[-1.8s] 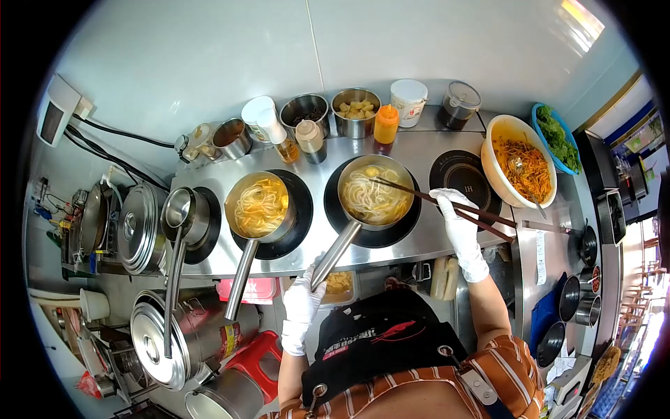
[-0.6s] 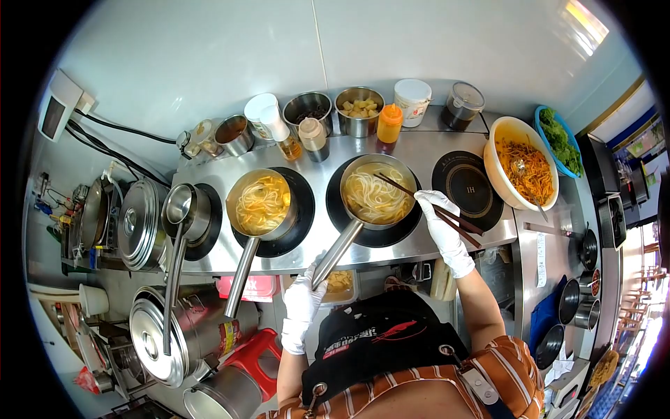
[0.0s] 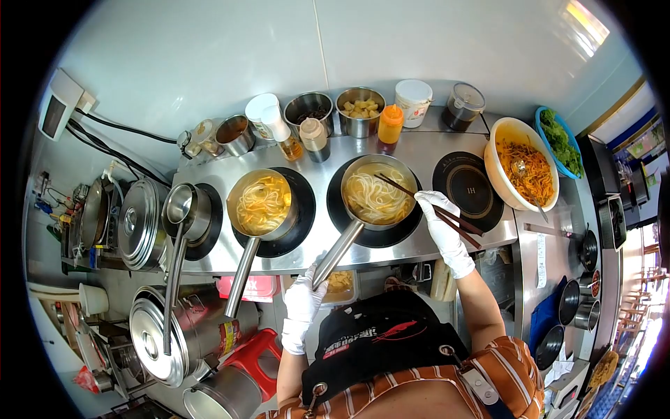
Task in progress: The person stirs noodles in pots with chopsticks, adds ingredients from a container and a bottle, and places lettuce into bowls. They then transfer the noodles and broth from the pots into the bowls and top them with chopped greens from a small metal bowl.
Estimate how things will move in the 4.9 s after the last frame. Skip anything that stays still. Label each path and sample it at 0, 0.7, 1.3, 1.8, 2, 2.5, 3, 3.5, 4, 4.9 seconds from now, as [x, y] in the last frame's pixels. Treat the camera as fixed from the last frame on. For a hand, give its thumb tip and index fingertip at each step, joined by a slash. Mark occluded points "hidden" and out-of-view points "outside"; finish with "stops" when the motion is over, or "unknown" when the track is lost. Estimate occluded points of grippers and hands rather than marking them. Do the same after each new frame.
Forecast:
right hand: [420, 203]/[418, 197] [420, 204]/[419, 198] [408, 208]/[406, 203] [432, 203]/[431, 199] [437, 203]/[436, 198] [434, 201]/[434, 196] [435, 200]/[435, 197] [434, 201]/[434, 197] [413, 205]/[412, 203] [408, 206]/[407, 201]

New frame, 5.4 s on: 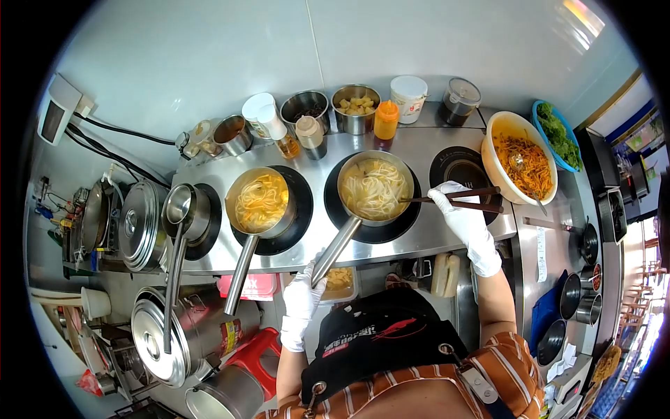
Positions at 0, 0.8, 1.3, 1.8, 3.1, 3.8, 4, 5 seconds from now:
pair of long dark wooden chopsticks: [450, 200] [449, 198] [448, 198] [447, 199] [275, 204] [268, 201] [282, 209] [279, 185]
left hand: [325, 281]/[311, 262] [325, 280]/[312, 261] [325, 280]/[312, 263] [325, 281]/[311, 261] [240, 298]/[226, 291] stops
right hand: [431, 194]/[436, 200] [431, 192]/[436, 198] [431, 192]/[435, 197] [429, 192]/[434, 198] [266, 208]/[264, 204] [258, 203]/[255, 199] [272, 212]/[271, 208] [264, 187]/[271, 189]

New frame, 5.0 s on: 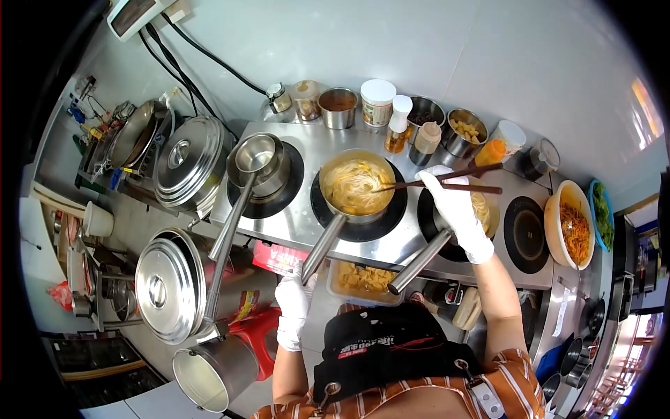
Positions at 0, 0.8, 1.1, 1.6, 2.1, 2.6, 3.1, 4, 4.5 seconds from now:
pair of long dark wooden chopsticks: [438, 182] [440, 203] [436, 215] [537, 245] [535, 240] [536, 248] [538, 245] [532, 252] [535, 253]
left hand: [313, 278]/[300, 263] [314, 278]/[302, 264] [315, 276]/[300, 261] [388, 281]/[383, 261] [415, 282]/[404, 264] stops
right hand: [423, 177]/[423, 182] [429, 198]/[424, 198] [426, 210]/[423, 209] [539, 243]/[537, 238] [531, 235]/[529, 232] [527, 245]/[527, 241] [534, 244]/[532, 241] [524, 245]/[523, 246] [527, 245]/[525, 246]

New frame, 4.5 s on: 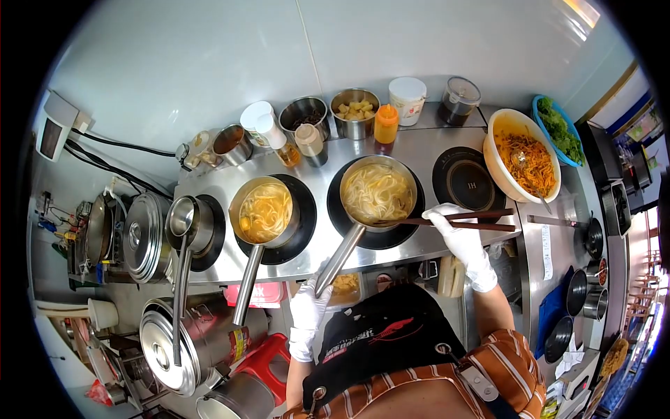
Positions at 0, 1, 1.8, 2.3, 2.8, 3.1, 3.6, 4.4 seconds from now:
pair of long dark wooden chopsticks: [444, 221] [438, 217] [420, 192] [465, 202] [439, 213] [442, 222] [364, 216] [271, 225]
left hand: [331, 287]/[316, 275] [330, 288]/[316, 275] [331, 288]/[316, 274] [331, 288]/[316, 274] [331, 288]/[316, 275] [332, 288]/[316, 274] [257, 293]/[240, 288] [246, 311]/[230, 304]
right hand: [429, 216]/[429, 217] [425, 216]/[422, 215] [408, 189]/[405, 185] [454, 191]/[451, 195] [432, 208]/[428, 206] [433, 215]/[431, 215] [365, 217]/[356, 208] [260, 229]/[258, 226]

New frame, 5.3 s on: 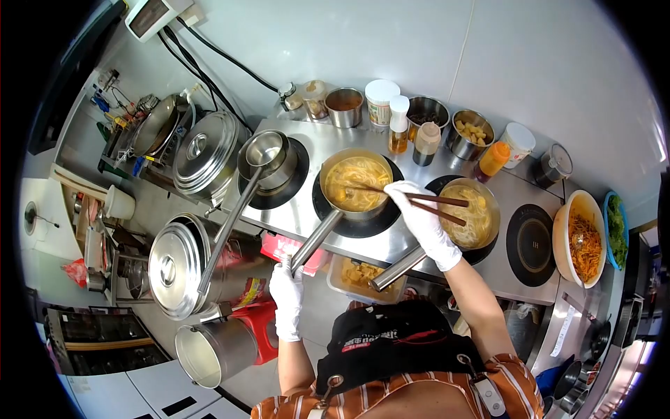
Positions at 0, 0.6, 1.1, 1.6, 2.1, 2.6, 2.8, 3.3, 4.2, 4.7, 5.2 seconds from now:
pair of long dark wooden chopsticks: [406, 197] [409, 182] [400, 195] [419, 194] [435, 206] [444, 219] [441, 218] [411, 194] [534, 242] [520, 249] [533, 258]
left hand: [302, 269]/[288, 256] [303, 273]/[291, 259] [303, 273]/[291, 259] [304, 273]/[291, 259] [303, 273]/[291, 259] [303, 273]/[291, 258] [304, 273]/[291, 259] [304, 273]/[292, 259] [338, 268]/[328, 253] [397, 284]/[392, 264] [395, 283]/[392, 266]
right hand: [393, 193]/[390, 189] [393, 182]/[395, 183] [387, 193]/[386, 190] [404, 190]/[403, 190] [421, 201]/[420, 195] [436, 216]/[433, 210] [432, 214]/[431, 208] [398, 190]/[396, 187] [543, 238]/[536, 235] [515, 242]/[513, 239] [558, 271]/[549, 265]

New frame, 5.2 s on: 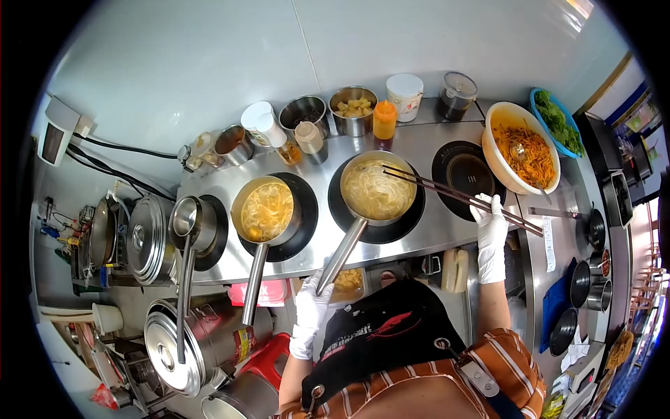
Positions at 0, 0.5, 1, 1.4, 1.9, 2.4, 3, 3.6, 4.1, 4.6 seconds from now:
pair of long dark wooden chopsticks: [463, 197] [454, 208] [414, 234] [323, 282] [316, 279] [442, 206] [435, 216] [457, 212] [443, 212] [442, 212]
left hand: [330, 286]/[320, 272] [331, 284]/[321, 269] [338, 276]/[334, 263] [327, 279]/[332, 266] [319, 283]/[324, 274] [324, 291]/[314, 277] [331, 289]/[318, 273] stops
right hand: [498, 196]/[485, 195] [486, 209]/[472, 208] [411, 220]/[394, 229] [361, 253]/[343, 264] [358, 252]/[342, 258] [440, 202]/[436, 201] [430, 211]/[426, 207] [447, 204]/[445, 202] [428, 204]/[428, 203] [427, 204]/[428, 204]

